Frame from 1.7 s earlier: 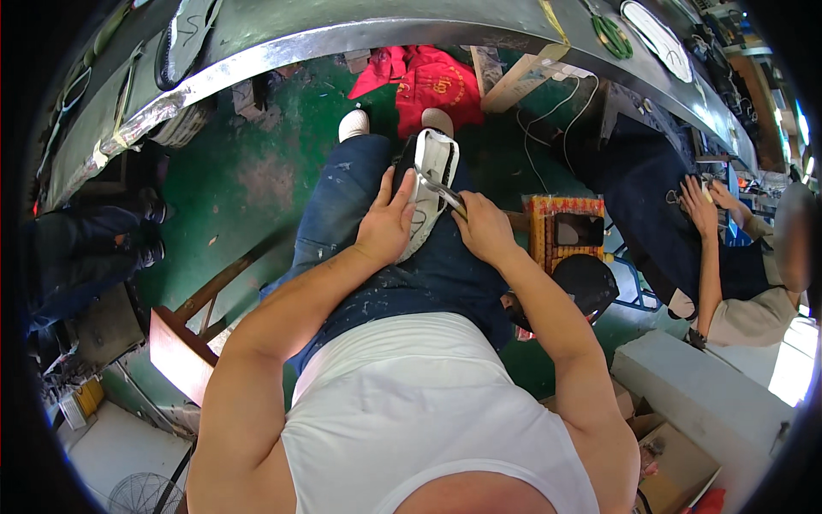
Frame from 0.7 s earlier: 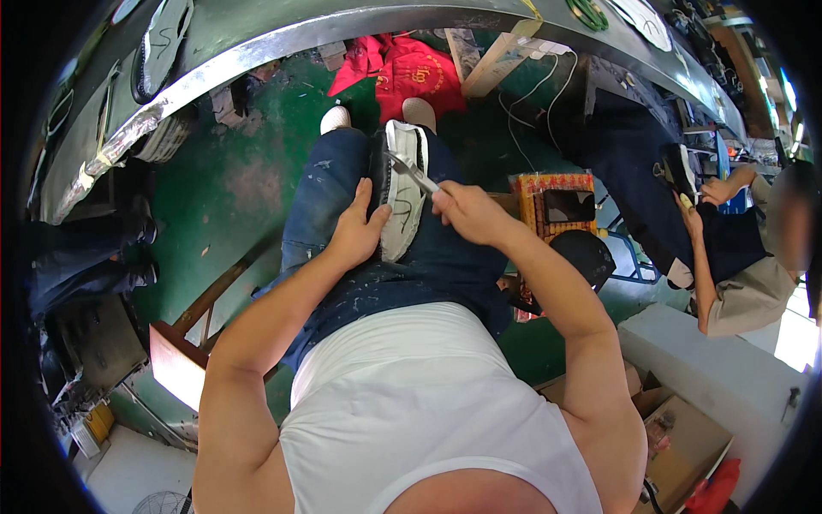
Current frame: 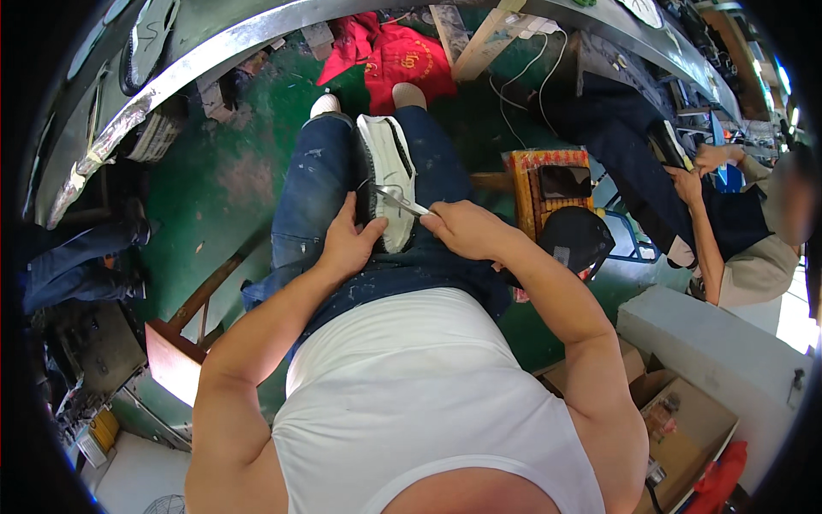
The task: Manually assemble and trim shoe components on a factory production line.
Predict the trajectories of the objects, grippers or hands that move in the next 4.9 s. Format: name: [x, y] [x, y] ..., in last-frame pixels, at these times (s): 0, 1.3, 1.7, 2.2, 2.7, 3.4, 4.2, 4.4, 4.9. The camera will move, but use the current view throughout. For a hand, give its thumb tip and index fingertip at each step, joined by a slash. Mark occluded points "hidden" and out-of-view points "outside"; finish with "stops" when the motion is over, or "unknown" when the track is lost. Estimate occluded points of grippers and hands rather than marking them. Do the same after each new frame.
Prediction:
metal lasting pliers: [408, 204] [461, 178] [435, 196] [419, 187] [431, 198] [425, 198] [428, 179] [412, 187] [447, 170]
black shoe with white insole: [388, 180] [374, 186] [384, 192] [398, 187] [405, 190] [403, 193] [402, 189] [397, 187] [403, 192]
left hand: [384, 219]/[351, 191] [406, 130]/[392, 70] [360, 184]/[365, 181] [373, 182]/[371, 182] [386, 189]/[380, 180] [373, 179]/[384, 169] [391, 183]/[378, 150] [386, 181]/[377, 143] [390, 184]/[401, 151]
right hand: [426, 213]/[434, 222] [465, 187]/[452, 194] [449, 229]/[453, 227] [434, 209]/[436, 204] [450, 225]/[447, 209] [448, 223]/[453, 213] [434, 195]/[432, 209] [406, 211]/[408, 222] [450, 195]/[448, 208]

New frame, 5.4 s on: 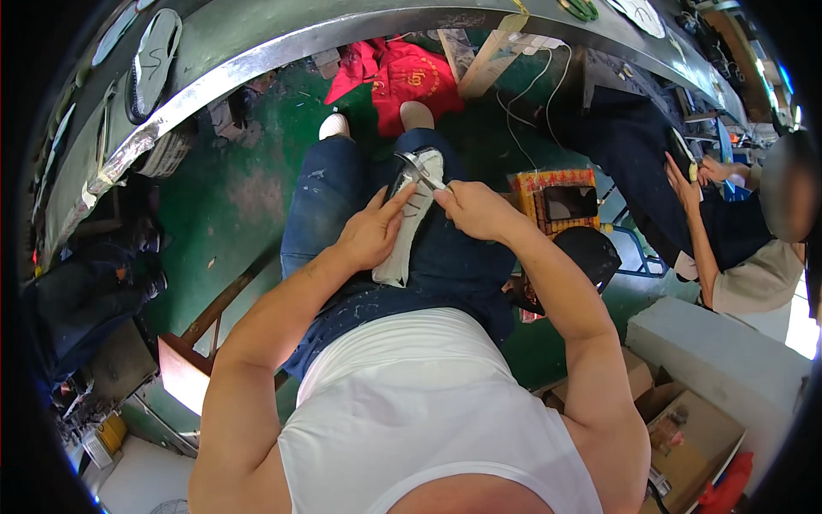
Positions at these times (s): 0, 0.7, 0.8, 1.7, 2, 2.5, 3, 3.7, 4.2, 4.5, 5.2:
metal lasting pliers: [425, 176] [446, 227] [432, 255] [419, 241] [451, 205] [436, 198] [437, 191] [436, 192] [417, 207] [399, 205] [389, 191]
black shoe with white insole: [408, 216] [406, 215] [408, 215] [411, 211] [366, 175] outside outside outside hidden hidden hidden
black shoe with white insole: [153, 64] [153, 64] [153, 64] [153, 64] [153, 64] [153, 64] [153, 64] [248, 136] [369, 208] [369, 211] [363, 206]
left hand: [396, 215]/[405, 182] [406, 208]/[392, 182] [414, 209]/[400, 183] [400, 260]/[377, 204] [333, 215]/[334, 174] outside outside [186, 86]/[212, 74] [358, 174]/[353, 135] [348, 175]/[347, 143] [342, 175]/[341, 148]
right hand: [437, 191]/[451, 204] [455, 253]/[470, 257] [453, 278]/[461, 272] [436, 257]/[450, 256] [457, 215]/[450, 229] [448, 205]/[439, 223] [450, 198]/[439, 218] [448, 195]/[437, 217] [428, 247]/[425, 241] [407, 237]/[397, 233] [404, 217]/[413, 211]

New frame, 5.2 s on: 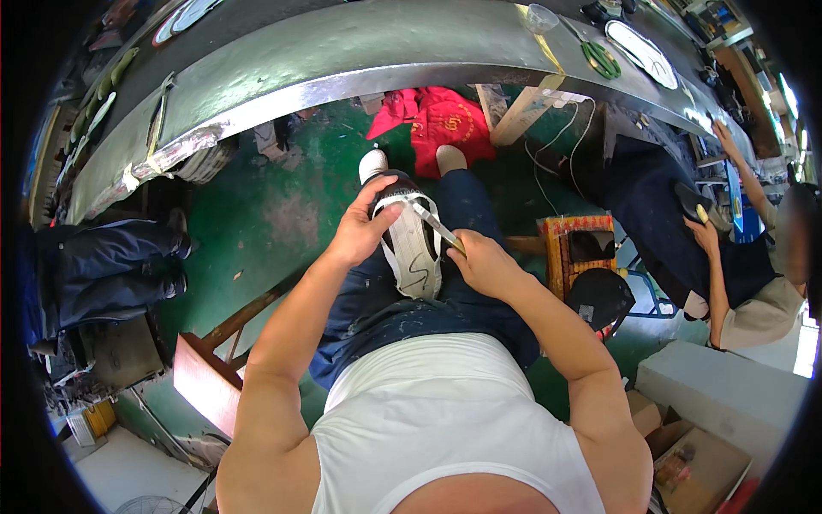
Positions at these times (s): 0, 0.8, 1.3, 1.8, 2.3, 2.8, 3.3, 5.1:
metal lasting pliers: [437, 225] [481, 234] [490, 204] [495, 222] [497, 235] [461, 265] [473, 243] [455, 259]
black shoe with white insole: [408, 238] [442, 269] [445, 257] [445, 240] [449, 242] [453, 242] [456, 238] [447, 247]
left hand: [398, 206]/[397, 181] [439, 301]/[454, 278] [434, 288]/[420, 229] [419, 220]/[421, 222] [436, 281]/[434, 241] [409, 230]/[429, 234] [424, 234]/[426, 227] [429, 280]/[419, 245]
right hand: [449, 250]/[456, 245] [459, 272]/[467, 237] [465, 246]/[473, 220] [453, 239]/[459, 224] [502, 267]/[502, 260] [491, 288]/[490, 275] [488, 265]/[488, 234] [469, 280]/[478, 281]

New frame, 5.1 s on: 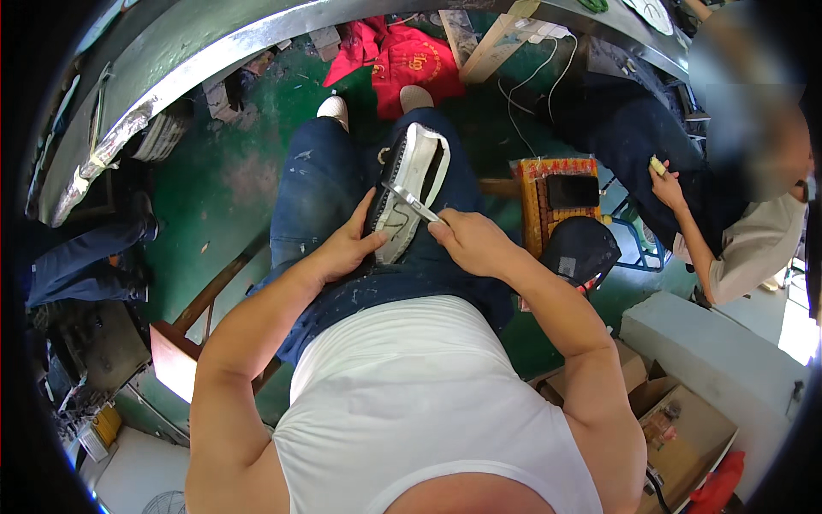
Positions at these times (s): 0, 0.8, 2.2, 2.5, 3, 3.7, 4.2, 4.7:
metal lasting pliers: [416, 206] [456, 200] [434, 204] [441, 191] [420, 194] [424, 155] [453, 177] [418, 225]
left hand: [389, 231]/[377, 192] [378, 243]/[370, 183] [381, 183]/[370, 194] [406, 189]/[389, 195] [393, 161]/[393, 155] [417, 170]/[387, 156] stops
right hand: [433, 230]/[444, 230] [454, 220]/[452, 231] [448, 236]/[455, 235] [454, 216]/[465, 225] [418, 222]/[422, 231] [441, 176]/[454, 186] [452, 186]/[453, 206] [446, 247]/[451, 226]

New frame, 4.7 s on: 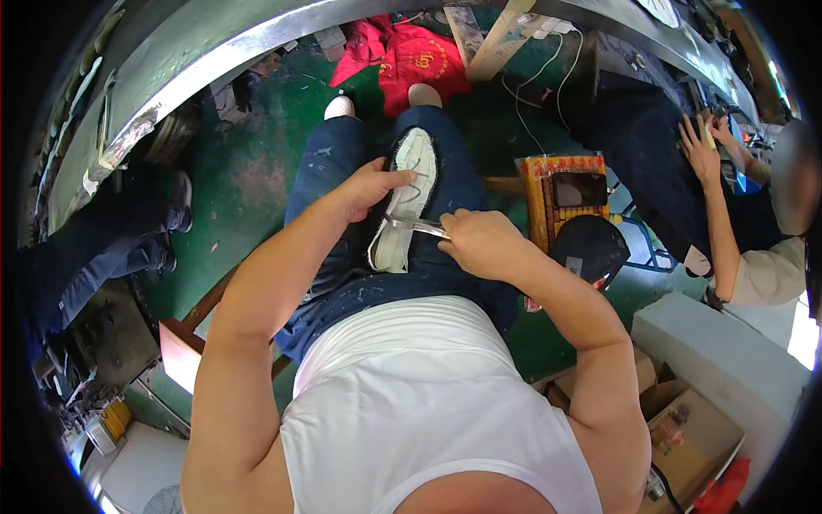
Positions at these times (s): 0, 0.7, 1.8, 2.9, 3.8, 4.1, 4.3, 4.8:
metal lasting pliers: [420, 226] [441, 250] [461, 203] [458, 196] [456, 182] [454, 173] [453, 178] [453, 188]
black shoe with white insole: [403, 200] [414, 194] [346, 120] [313, 21] outside outside stops
left hand: [414, 171]/[394, 162] [411, 206]/[382, 161] [304, 151]/[362, 129] [280, 47]/[340, 33] outside outside outside [314, 286]/[314, 278]
right hand: [449, 249]/[453, 227] [462, 271]/[469, 270] [470, 210]/[458, 226] [466, 204]/[454, 222] [467, 188]/[452, 208] [465, 179]/[450, 201] [460, 183]/[448, 204] [453, 227]/[458, 218]

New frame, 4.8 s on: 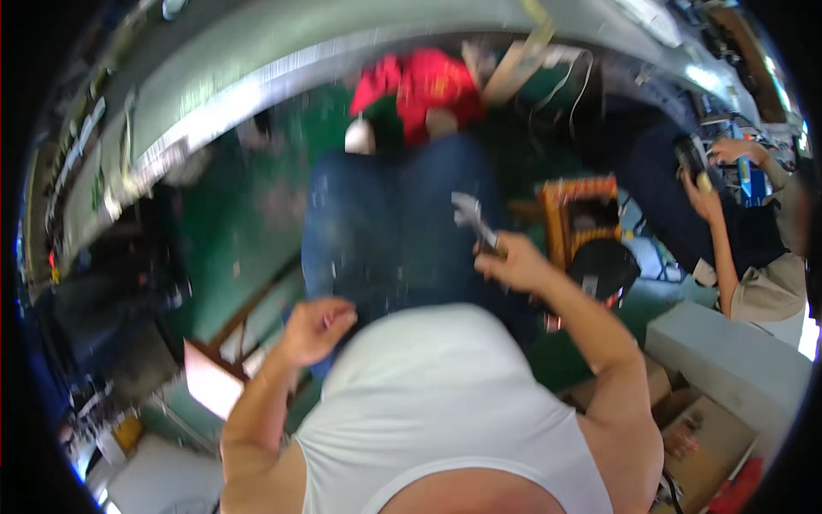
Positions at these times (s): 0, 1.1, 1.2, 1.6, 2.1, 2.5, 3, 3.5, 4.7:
metal lasting pliers: [477, 225] [509, 204] [509, 199] [522, 203] [528, 194] [457, 35] [457, 40] [443, 21] [450, 208]
red shoe with white insole: outside outside outside outside outside outside outside outside [385, 250]
left hand: [351, 319]/[349, 311] [309, 265]/[308, 262] [308, 248]/[302, 251] [312, 254]/[307, 263] [298, 236]/[282, 231] [236, 31]/[238, 34] outside outside [376, 203]/[372, 158]
right hand: [477, 262]/[482, 253] [513, 230]/[526, 215] [510, 230]/[522, 216] [513, 234]/[522, 223] [542, 226]/[543, 199] [477, 51]/[483, 21] [479, 46]/[480, 16] [459, 30]/[463, 6] [452, 244]/[455, 228]

